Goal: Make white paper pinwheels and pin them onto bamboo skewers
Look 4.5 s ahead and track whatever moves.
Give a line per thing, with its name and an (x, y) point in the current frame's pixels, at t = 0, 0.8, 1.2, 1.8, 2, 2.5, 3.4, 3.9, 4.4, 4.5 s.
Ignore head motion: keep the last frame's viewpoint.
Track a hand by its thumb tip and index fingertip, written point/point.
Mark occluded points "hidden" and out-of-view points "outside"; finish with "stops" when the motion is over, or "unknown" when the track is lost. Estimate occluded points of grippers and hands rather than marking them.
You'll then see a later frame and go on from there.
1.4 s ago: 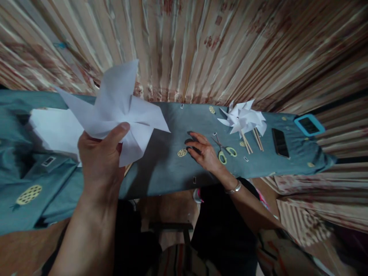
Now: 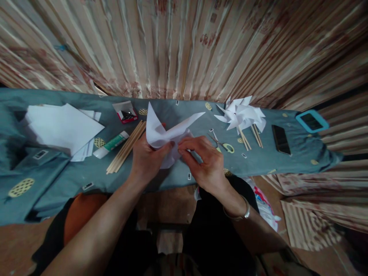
white paper pinwheel: (171, 140) (173, 143) (174, 144) (173, 144) (173, 143) (174, 142) (176, 146) stops
left hand: (176, 143)/(167, 131) (179, 146)/(170, 134) (178, 147)/(171, 136) (178, 147)/(171, 138) (178, 148)/(171, 138) (177, 146)/(170, 136) (180, 150)/(172, 138) stops
right hand: (183, 150)/(176, 152) (182, 150)/(179, 151) (181, 150)/(180, 150) (180, 150)/(179, 151) (180, 150)/(178, 150) (177, 149)/(189, 123) (178, 152)/(191, 123) stops

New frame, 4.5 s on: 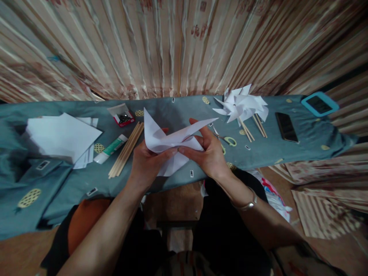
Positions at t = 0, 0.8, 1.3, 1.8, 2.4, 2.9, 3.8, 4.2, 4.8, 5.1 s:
white paper pinwheel: (174, 145) (174, 145) (175, 145) (175, 146) (174, 147) (179, 140) (173, 150) (170, 155) stops
metal thumbtack: (178, 149) (177, 149) (176, 148) (177, 149) (176, 149) (183, 144) (176, 152) (172, 156) stops
left hand: (178, 150)/(167, 135) (178, 150)/(167, 135) (179, 150)/(168, 135) (179, 149)/(169, 135) (178, 151)/(170, 137) (170, 155)/(162, 137) (150, 151)/(150, 147) (140, 154)/(142, 151) (89, 152)/(88, 140) (88, 151)/(87, 141)
right hand: (176, 148)/(188, 119) (176, 149)/(185, 121) (175, 149)/(184, 123) (175, 151)/(183, 129) (176, 149)/(182, 129) (185, 143)/(193, 121) (175, 153)/(179, 139) (171, 157)/(173, 143) (170, 155)/(169, 142) (170, 154)/(169, 142)

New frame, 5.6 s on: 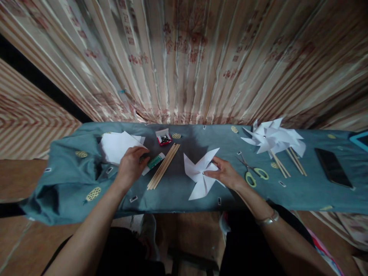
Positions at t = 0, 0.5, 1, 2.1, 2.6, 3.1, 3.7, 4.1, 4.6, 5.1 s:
white paper pinwheel: (201, 172) (202, 172) (200, 172) (205, 175) (213, 182) (227, 182) (248, 182) (251, 180) (249, 178) (240, 182)
bamboo skewer: hidden hidden hidden hidden (192, 161) (216, 170) (215, 175) (214, 176) (213, 176) (215, 172)
left hand: (149, 157)/(150, 153) (157, 161)/(158, 156) (163, 160)/(165, 161) (172, 160)/(171, 165) (188, 166)/(190, 167) (211, 174)/(214, 176) (210, 176)/(213, 178) (207, 178)/(209, 178) (205, 177)/(210, 177) (210, 172)/(212, 177)
right hand: (203, 174)/(203, 163) (203, 174)/(202, 161) (202, 173)/(201, 162) (207, 176)/(206, 165) (222, 184)/(220, 161) unknown

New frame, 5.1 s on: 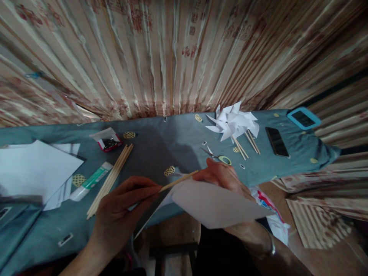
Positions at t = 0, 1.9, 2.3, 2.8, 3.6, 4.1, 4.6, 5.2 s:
white paper pinwheel: (193, 200) (182, 192) (178, 186) (178, 177) (171, 183) stops
bamboo skewer: (167, 187) (159, 188) (157, 191) (160, 199) (156, 229) (161, 229) (164, 227) (169, 226)
left hand: (159, 190)/(164, 194) (148, 194)/(155, 193) (152, 196)/(158, 195) (165, 201)/(164, 202) (166, 221)/(170, 211) (170, 221)/(172, 214) (175, 213)/(174, 216) (178, 227)/(181, 228)
right hand: (197, 193)/(206, 159) (190, 187)/(180, 171) (191, 180)/(179, 172) (183, 170)/(178, 167) (174, 177)/(172, 172) (176, 181)/(174, 176) (176, 181)/(173, 176) (177, 181)/(176, 179)

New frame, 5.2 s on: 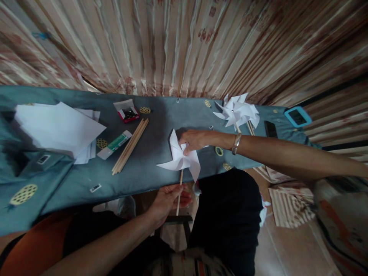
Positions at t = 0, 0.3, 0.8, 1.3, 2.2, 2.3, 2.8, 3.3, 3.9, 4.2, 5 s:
white paper pinwheel: (182, 156) (182, 156) (182, 157) (182, 157) (183, 138) (184, 131) (182, 102) (186, 110) (186, 108) (193, 112) (189, 109)
metal thumbtack: hidden hidden (185, 155) (184, 155) (184, 137) (185, 131) (183, 101) (187, 110) (187, 108) (193, 112) (189, 109)
bamboo skewer: (181, 186) (181, 185) (182, 185) (181, 186) (182, 169) (182, 164) (183, 137) (185, 141) (185, 139) (187, 143) (183, 141)
left hand: (189, 184)/(188, 189) (191, 184)/(189, 190) (190, 184)/(190, 190) (190, 184)/(189, 191) (191, 169)/(189, 173) (191, 163)/(190, 167) (191, 139)/(189, 143) (191, 144)/(190, 149) (189, 147)/(186, 145) (189, 150)/(188, 149) (186, 148)/(183, 145)
right hand: (186, 154)/(184, 153) (186, 155)/(184, 154) (185, 155)/(184, 153) (186, 155)/(185, 153) (183, 129)/(183, 126) (190, 116)/(189, 110) (204, 123)/(199, 125) (186, 140)/(177, 137) (206, 125)/(202, 127) (223, 111)/(220, 108) (209, 115)/(205, 117)

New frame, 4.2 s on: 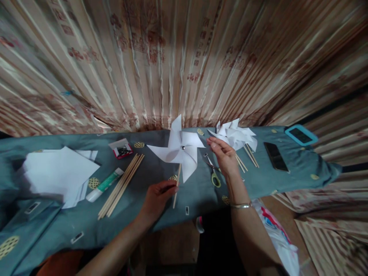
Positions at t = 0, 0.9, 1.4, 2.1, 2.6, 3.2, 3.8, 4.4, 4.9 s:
white paper pinwheel: (182, 147) (178, 145) (176, 143) (174, 142) (175, 142) (176, 144) (177, 144) (177, 144) (180, 146)
metal thumbtack: (183, 147) (179, 145) (176, 143) (174, 141) (175, 142) (176, 144) (177, 144) (177, 144) (180, 146)
bamboo skewer: (178, 179) (174, 177) (172, 174) (171, 173) (171, 174) (172, 174) (172, 174) stops
left hand: (179, 188)/(180, 185) (176, 185)/(174, 181) (175, 183)/(173, 179) (173, 182)/(172, 179) (173, 183)/(173, 179) (174, 183)/(173, 180) stops
right hand: (211, 144)/(210, 140) (197, 150)/(196, 150) (195, 153)/(193, 156) (181, 166)/(178, 171) (182, 168)/(179, 172) (189, 158)/(188, 160) (191, 156)/(191, 159) (187, 164)/(184, 167) (199, 148)/(198, 144)

